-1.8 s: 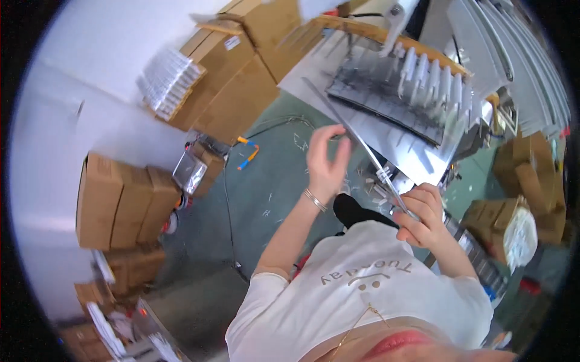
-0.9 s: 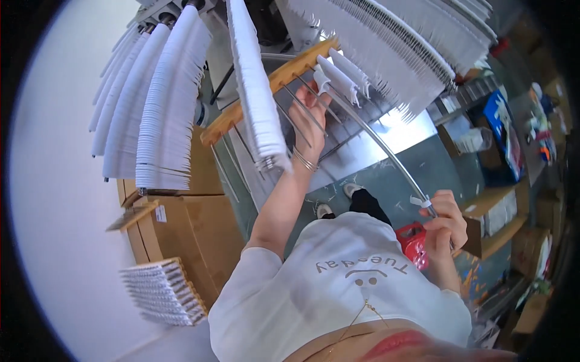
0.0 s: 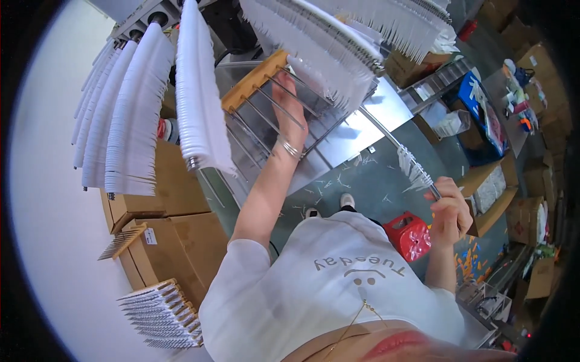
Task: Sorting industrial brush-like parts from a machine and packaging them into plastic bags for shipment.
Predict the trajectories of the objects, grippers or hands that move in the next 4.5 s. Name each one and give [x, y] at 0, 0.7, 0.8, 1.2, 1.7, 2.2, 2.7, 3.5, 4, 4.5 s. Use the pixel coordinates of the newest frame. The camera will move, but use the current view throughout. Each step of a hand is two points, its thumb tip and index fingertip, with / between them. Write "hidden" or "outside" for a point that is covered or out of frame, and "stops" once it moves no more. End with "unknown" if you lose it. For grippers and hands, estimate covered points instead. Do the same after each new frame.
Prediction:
long metal rod: [384, 132] [393, 123] [393, 122] [364, 94] [415, 139] [400, 200] [447, 208] [472, 116] [465, 81] [476, 57]
bunch of white brush-like parts: hidden [406, 145] [407, 143] [372, 106] [416, 143] [414, 194] [457, 200] [476, 106] [468, 61] [478, 42]
left hand: [287, 78]/[288, 70] [371, 127]/[375, 120] [372, 125]/[375, 116] [287, 67]/[294, 61] [345, 98]/[354, 101] [408, 134]/[412, 144] [474, 149]/[476, 160] [470, 67]/[474, 72] [471, 73]/[470, 71] [483, 68]/[484, 61]
right hand: [454, 213]/[434, 208] [457, 199]/[441, 201] [455, 195]/[440, 197] [410, 137]/[400, 143] [468, 207]/[453, 204] [389, 273]/[390, 267] [478, 150]/[471, 152] [468, 72]/[463, 73] [454, 39]/[452, 44] [451, 26]/[450, 30]

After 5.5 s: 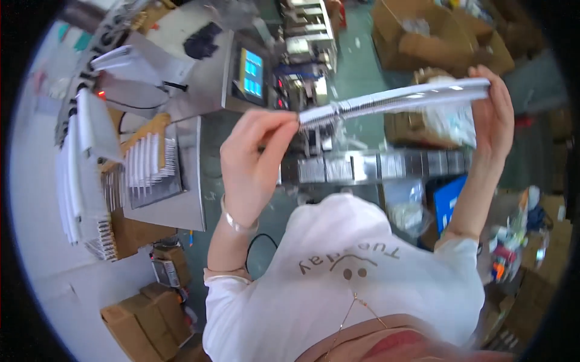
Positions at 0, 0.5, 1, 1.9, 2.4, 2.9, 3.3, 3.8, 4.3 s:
long metal rod: [394, 96] [419, 39] [417, 40] [459, 70] [456, 60] [407, 10] outside outside outside
bunch of white brush-like parts: [394, 101] [443, 54] [432, 64] [500, 109] [490, 92] [429, 33] outside outside outside
left hand: [294, 133]/[294, 124] [279, 35]/[274, 12] outside [420, 41]/[420, 36] [345, 9]/[347, 3] [237, 10]/outside outside outside [139, 14]/outside
right hand: [500, 87]/[486, 70] [531, 101]/[521, 87] [519, 105]/[513, 92] [524, 120]/[519, 109] [526, 117]/[521, 106] [526, 71]/[518, 56] [489, 12]/outside outside outside

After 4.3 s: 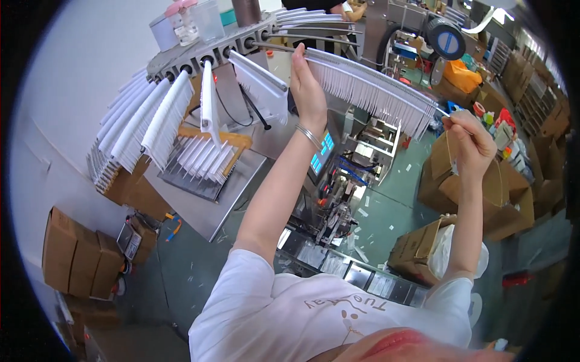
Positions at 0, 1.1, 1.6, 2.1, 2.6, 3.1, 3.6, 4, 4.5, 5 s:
long metal rod: [379, 78] [314, 56] [392, 91] [411, 111] [428, 108] [442, 132] [407, 195] [303, 284] [157, 263] [150, 234]
bunch of white brush-like parts: [372, 91] [304, 67] [297, 66] stops
left hand: [294, 58]/[303, 46] [305, 165]/[305, 150] [351, 117]/[342, 117] [342, 83]/[332, 82] [349, 82]/[339, 88] [373, 101]/[362, 106] [408, 248]/[412, 212] [351, 265]/[363, 238] [157, 219]/[161, 208] [158, 229]/[137, 206]
right hand: [454, 129]/[453, 118] [362, 78]/[360, 71] [454, 117]/[446, 123] [485, 150]/[480, 152] [500, 173]/[493, 170] [506, 209]/[500, 206] [482, 228]/[474, 224] [365, 243]/[370, 224] [169, 309]/[154, 288] [151, 269]/[153, 254]

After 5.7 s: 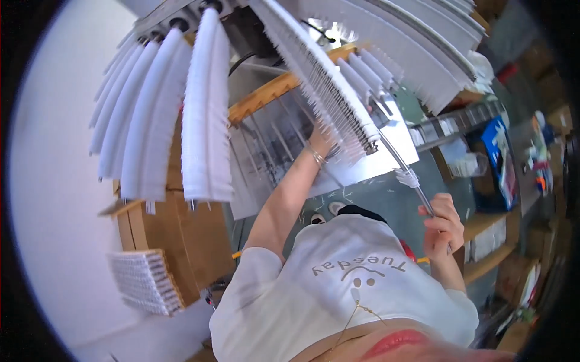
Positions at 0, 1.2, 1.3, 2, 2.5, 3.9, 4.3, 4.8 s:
long metal rod: [399, 159] [410, 147] [409, 142] [406, 131] [428, 162] [451, 188] [466, 209] [477, 176]
bunch of white brush-like parts: [353, 80] [406, 148] [403, 142] [398, 132] [423, 164] [452, 186] [473, 202] [480, 169]
left hand: [352, 112]/[339, 78] [410, 180]/[388, 121] [401, 165]/[377, 116] [352, 92]/[357, 87] [381, 115]/[388, 105] [429, 118]/[433, 122] [472, 160]/[473, 166] [492, 133]/[494, 137]
right hand: [442, 238]/[427, 223] [442, 217]/[432, 215] [439, 209]/[430, 207] [447, 196]/[436, 199] [456, 237]/[445, 233] [439, 259]/[450, 251] [468, 247]/[472, 236] [497, 130]/[487, 131]

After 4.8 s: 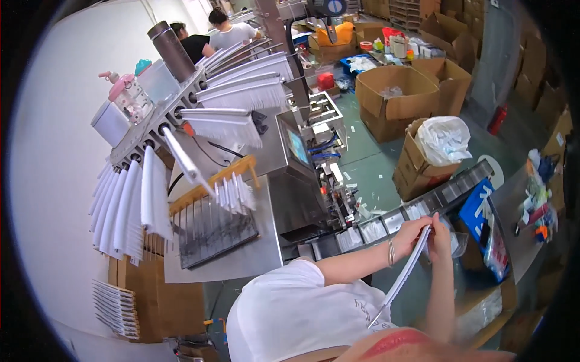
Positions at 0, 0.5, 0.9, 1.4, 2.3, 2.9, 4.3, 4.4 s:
long metal rod: [404, 274] [421, 215] [432, 164] [434, 147] [371, 96] [356, 61] [281, 46] [273, 49]
bunch of white brush-like parts: [408, 267] [424, 202] [434, 153] [437, 135] [378, 83] [369, 49] [302, 37] [293, 40]
left hand: [430, 220]/[433, 224] [420, 170]/[422, 174] [443, 207]/[441, 209] [439, 197]/[437, 198] [327, 128]/[317, 121] [313, 77]/[305, 74] [344, 161]/[322, 156] [345, 174]/[323, 170]
right hand: [438, 214]/[424, 218] [427, 158]/[423, 164] [413, 123]/[413, 130] [420, 103]/[419, 109] [416, 61]/[409, 67] [395, 46]/[388, 51] [314, 32]/[306, 37] [305, 34]/[296, 39]

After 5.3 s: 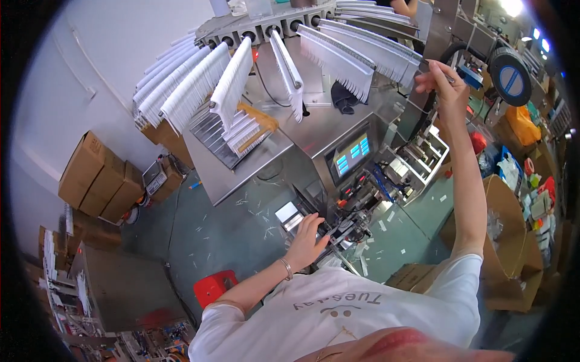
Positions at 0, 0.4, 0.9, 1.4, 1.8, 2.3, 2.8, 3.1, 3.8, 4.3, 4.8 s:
long metal rod: [390, 45] [383, 45] [450, 89] [460, 102] [464, 103] [466, 107] [458, 155] [384, 231] [305, 267] [315, 308] [285, 300]
left hand: [327, 239]/[321, 220] [327, 241]/[321, 223] [388, 179]/[385, 175] [414, 71]/[399, 67] [408, 67]/[398, 69] [412, 72]/[403, 72] [415, 208]/[417, 191] [416, 255]/[428, 204] [344, 279]/[347, 241] [346, 321]/[364, 288] [305, 311]/[315, 288]
right hand: [432, 66]/[425, 61] [431, 70]/[424, 61] [490, 120]/[486, 114] [508, 149]/[500, 139] [510, 155]/[499, 145] [511, 161]/[501, 149] [498, 223]/[494, 210] [466, 250]/[460, 246] [352, 255]/[356, 250] [369, 294]/[366, 293] [319, 295]/[317, 294]

